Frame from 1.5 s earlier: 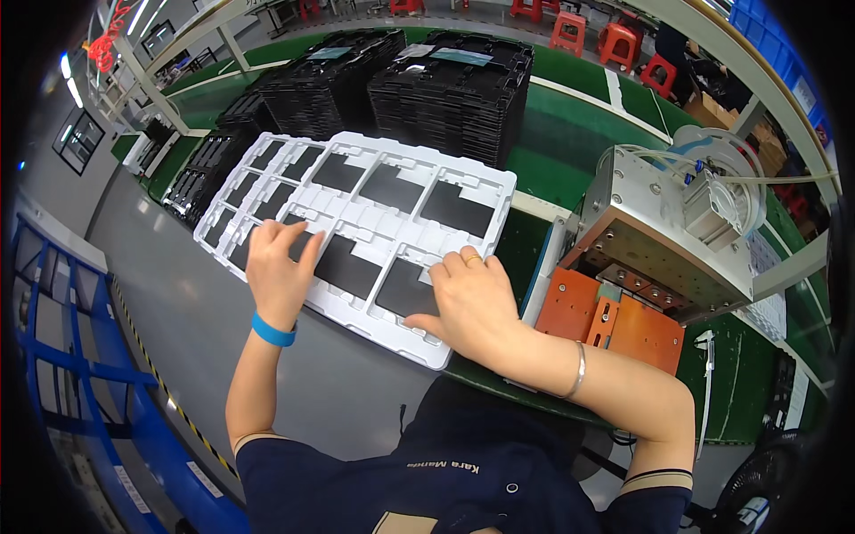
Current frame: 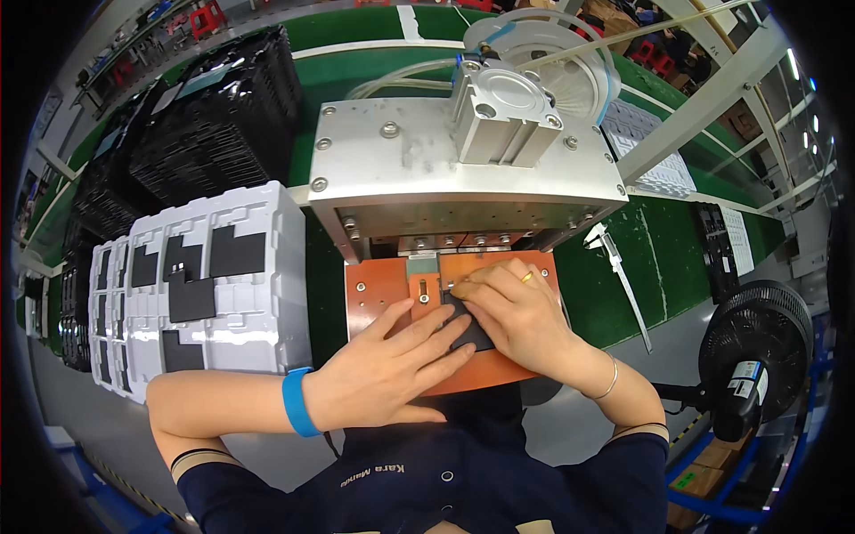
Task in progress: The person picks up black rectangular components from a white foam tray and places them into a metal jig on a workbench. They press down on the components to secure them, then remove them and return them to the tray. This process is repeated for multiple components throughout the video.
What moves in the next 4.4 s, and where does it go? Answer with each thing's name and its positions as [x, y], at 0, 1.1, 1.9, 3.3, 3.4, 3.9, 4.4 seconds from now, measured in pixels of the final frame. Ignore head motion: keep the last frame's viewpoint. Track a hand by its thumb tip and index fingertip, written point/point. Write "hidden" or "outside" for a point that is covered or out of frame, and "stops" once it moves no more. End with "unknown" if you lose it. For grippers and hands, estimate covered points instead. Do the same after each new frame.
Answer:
black L-shaped flat component: [465, 324] [471, 319] [472, 315] [473, 326] [472, 327] [481, 298] [282, 326]
left hand: [442, 419]/[465, 350] [435, 422]/[454, 341] [437, 408]/[452, 336] [436, 407]/[455, 340] [436, 406]/[454, 339] [438, 388]/[462, 320] [238, 324]/[234, 285]
right hand: [475, 308]/[461, 286] [491, 351]/[492, 316] [488, 333]/[492, 303] [486, 331]/[494, 305] [487, 333]/[494, 307] [498, 326]/[502, 298] [356, 346]/[350, 288]

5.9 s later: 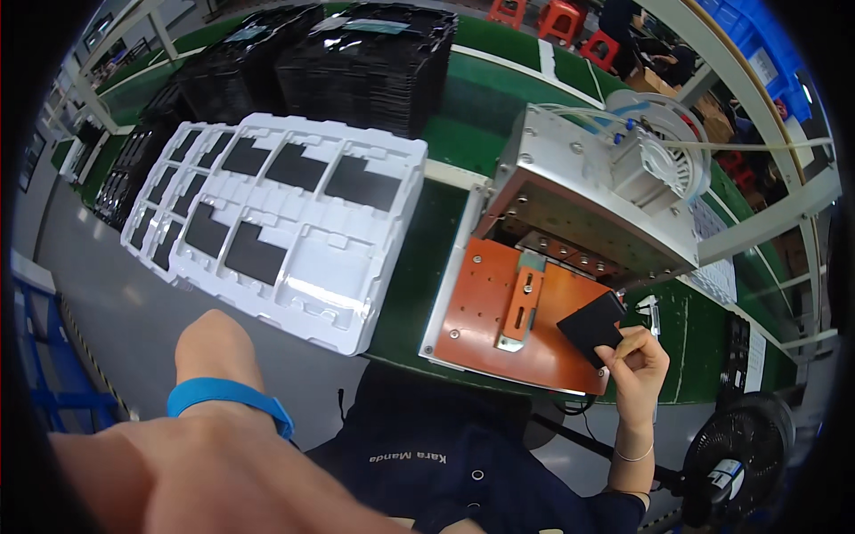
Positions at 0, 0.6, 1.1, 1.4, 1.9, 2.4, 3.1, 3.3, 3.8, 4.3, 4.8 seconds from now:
black L-shaped flat component: [592, 328] [565, 328] [557, 319] [545, 321] [545, 320] [546, 321] [544, 320] [543, 325] [545, 332] [554, 310] [445, 294]
right hand: [597, 352]/[612, 357] [573, 345]/[584, 331] [561, 306]/[566, 294] [555, 311]/[554, 290] [553, 315]/[550, 287] [550, 356]/[564, 326] [553, 341]/[568, 315] [553, 343]/[566, 316] [551, 346]/[565, 318] [559, 339]/[570, 313] [535, 352]/[572, 309]

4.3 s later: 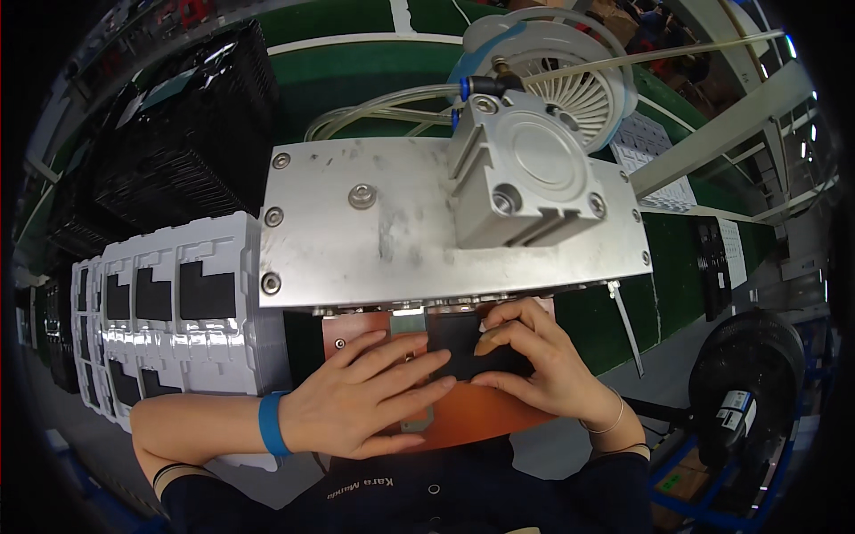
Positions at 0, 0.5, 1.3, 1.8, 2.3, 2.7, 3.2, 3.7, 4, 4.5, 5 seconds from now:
black L-shaped flat component: [465, 346] [317, 403] [100, 286] stops
white six-pocket tray: [167, 334] [167, 334] [173, 333] [158, 332] [157, 328] [94, 345] [96, 322] [102, 327] [90, 339] stops
black L-shaped flat component: hidden hidden hidden hidden hidden [201, 299] [201, 299] [201, 299] [212, 274] [194, 292] [502, 374]
black L-shaped flat component: hidden hidden hidden hidden hidden [101, 339] [101, 339] [101, 339] [114, 323] [106, 311] [127, 324]
left hand: [417, 436]/[444, 387] [274, 419]/[272, 398] [113, 340]/[117, 344] [86, 303]/[97, 299] [88, 314]/[92, 290] [71, 407]/[74, 392] [91, 387]/[95, 381] [99, 391]/[90, 406] [122, 281]/[118, 275] [116, 246]/[115, 260] [201, 291]/[180, 294]
right hand: [481, 379]/[482, 352] [438, 437]/[464, 384] [308, 464]/[265, 452] [308, 466]/[270, 457] [307, 456]/[275, 449] [304, 455]/[272, 447] [306, 455]/[274, 445] [276, 420]/[236, 409] [231, 292]/[232, 253] [214, 297]/[203, 269] [507, 382]/[514, 349]

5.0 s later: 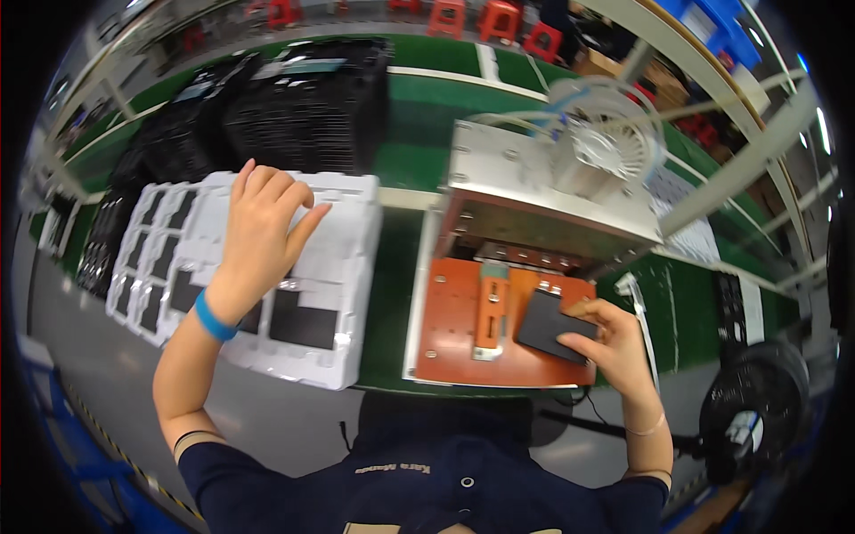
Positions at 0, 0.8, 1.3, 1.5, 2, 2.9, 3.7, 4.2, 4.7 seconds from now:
black L-shaped flat component: [553, 326] [518, 319] [516, 320] [517, 320] [519, 301] [522, 316] [541, 313] [260, 278] [151, 202]
black L-shaped flat component: [223, 232] [266, 257] stops
left hand: [325, 216]/[305, 212] [486, 412]/[516, 351] [485, 412]/[512, 355] [485, 412]/[511, 354] [489, 398]/[510, 330] [489, 394]/[508, 335] [512, 315]/[505, 301] [222, 259]/[227, 236] [120, 219]/[125, 193]
right hand: [554, 340]/[562, 313] [526, 323]/[515, 294] [522, 320]/[510, 293] [529, 322]/[526, 290] [529, 339]/[535, 307] [528, 341]/[534, 313] [541, 335]/[561, 311] [529, 418]/[548, 418] [477, 400]/[485, 378]

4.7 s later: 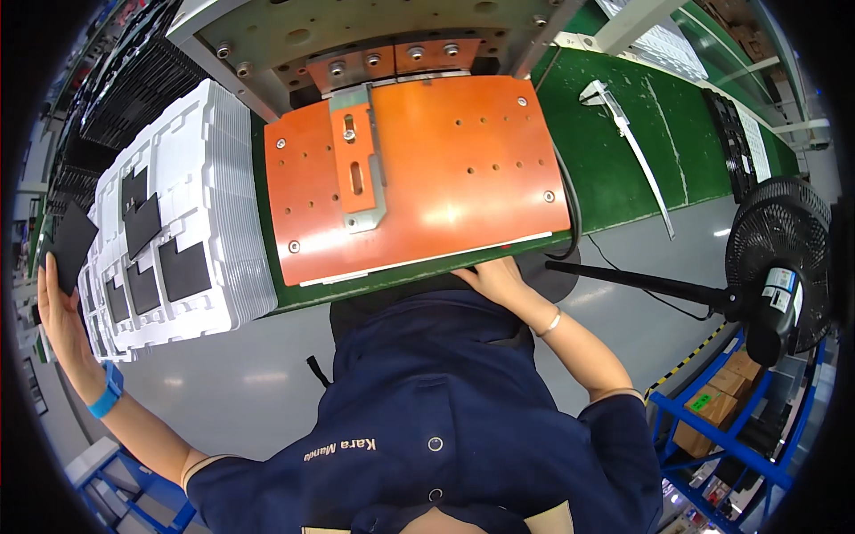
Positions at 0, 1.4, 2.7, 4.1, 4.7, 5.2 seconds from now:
black L-shaped flat component: [72, 243] [58, 288] [64, 295] [82, 328] stops
left hand: [55, 280]/[50, 257] [47, 320]/[40, 298] [50, 320]/[46, 300] [64, 347]/[60, 329] stops
right hand: [454, 275]/[455, 246] [444, 248]/[444, 234] [405, 229]/[403, 205] [453, 279]/[449, 227] [464, 306]/[470, 242] [468, 303]/[464, 262]

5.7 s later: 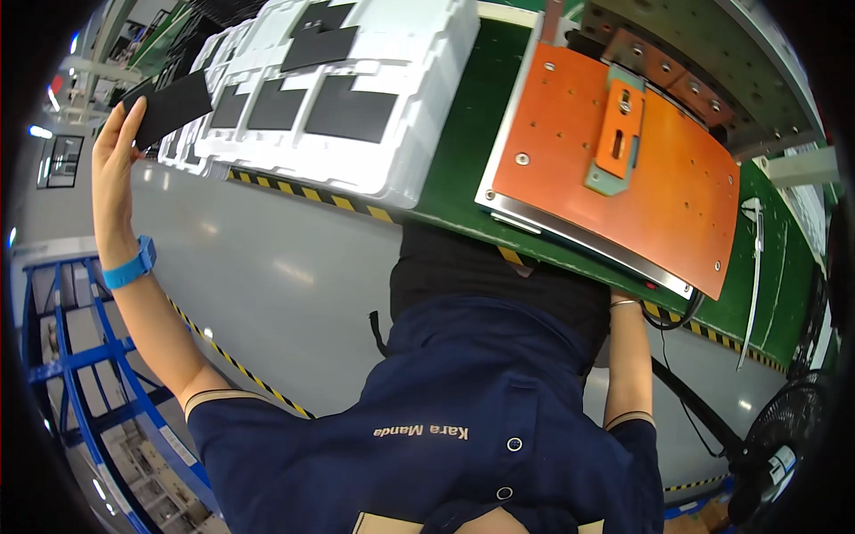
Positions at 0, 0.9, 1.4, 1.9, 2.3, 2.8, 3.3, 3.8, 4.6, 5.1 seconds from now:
black L-shaped flat component: [168, 107] [267, 33] stops
black L-shaped flat component: [319, 48] [319, 48] [319, 48] [319, 51] [321, 11] [671, 195] [638, 180] [640, 172] [655, 148] [652, 167]
left hand: [136, 112]/[146, 95] [254, 19]/[252, 30] [276, 55]/[274, 25] [325, 70]/[335, 33] [341, 60]/[355, 3] [654, 235]/[697, 199] [585, 259]/[635, 223] [588, 253]/[632, 222] [609, 261]/[640, 163] [604, 269]/[640, 188]
right hand: [577, 263]/[588, 237] [570, 303]/[581, 285] [573, 310]/[584, 286] [566, 343]/[575, 307] [587, 357]/[594, 313] [703, 320]/[714, 300] [655, 190]/[652, 149] [653, 186]/[652, 136] [661, 200]/[675, 161] [661, 208]/[675, 166]

